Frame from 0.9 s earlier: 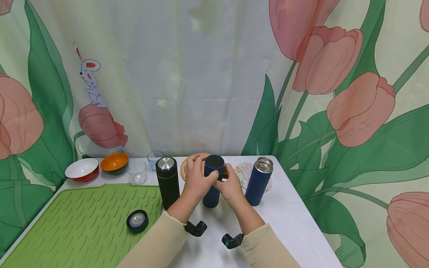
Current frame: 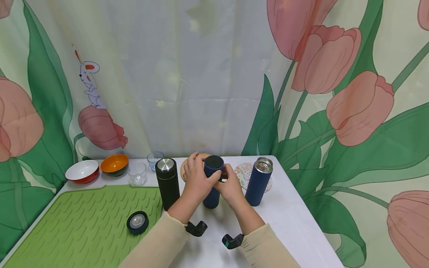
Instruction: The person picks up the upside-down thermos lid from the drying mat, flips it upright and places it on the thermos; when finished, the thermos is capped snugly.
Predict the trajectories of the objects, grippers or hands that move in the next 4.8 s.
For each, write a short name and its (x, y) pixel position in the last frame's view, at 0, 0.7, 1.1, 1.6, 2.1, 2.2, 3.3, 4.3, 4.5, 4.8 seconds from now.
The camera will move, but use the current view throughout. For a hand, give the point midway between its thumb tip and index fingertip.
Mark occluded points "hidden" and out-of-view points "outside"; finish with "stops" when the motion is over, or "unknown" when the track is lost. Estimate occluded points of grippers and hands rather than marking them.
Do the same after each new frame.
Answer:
left hand: (215, 166) (215, 167) (216, 166) (216, 164) (217, 165) (217, 165) (218, 164) (190, 218) (167, 218) (143, 218)
right hand: (215, 174) (213, 174) (213, 174) (213, 174) (213, 174) (213, 174) (213, 175) (220, 201) (219, 215) (219, 224)

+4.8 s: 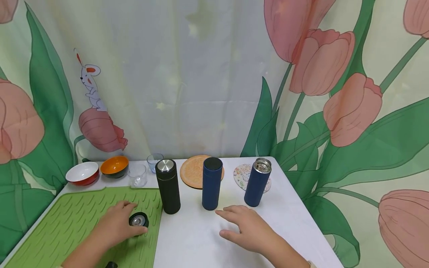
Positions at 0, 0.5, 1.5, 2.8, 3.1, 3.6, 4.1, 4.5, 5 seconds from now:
blue thermos lid with silver top: (139, 221) (138, 223) (158, 223) (206, 219) (206, 218) (208, 216) (204, 220) (200, 212) (195, 208)
left hand: (143, 219) (139, 226) (161, 227) (211, 226) (212, 224) (202, 222) (205, 214) (203, 213) (198, 212)
right hand: (219, 224) (222, 226) (219, 232) (206, 223) (207, 221) (210, 218) (209, 216) (207, 213) (205, 218)

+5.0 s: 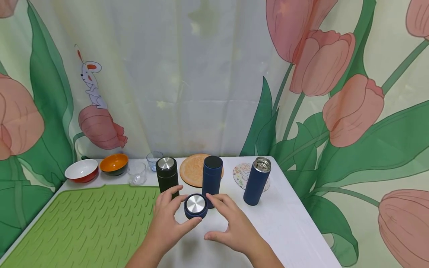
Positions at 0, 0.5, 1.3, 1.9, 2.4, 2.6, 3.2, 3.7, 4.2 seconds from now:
blue thermos lid with silver top: (196, 206) (199, 209) (205, 213) (220, 219) (237, 221) (240, 220) (261, 162) stops
left hand: (199, 210) (202, 212) (208, 215) (223, 222) (240, 222) (243, 221) (262, 162) stops
right hand: (206, 216) (207, 214) (211, 213) (259, 184) (263, 172) (262, 173) stops

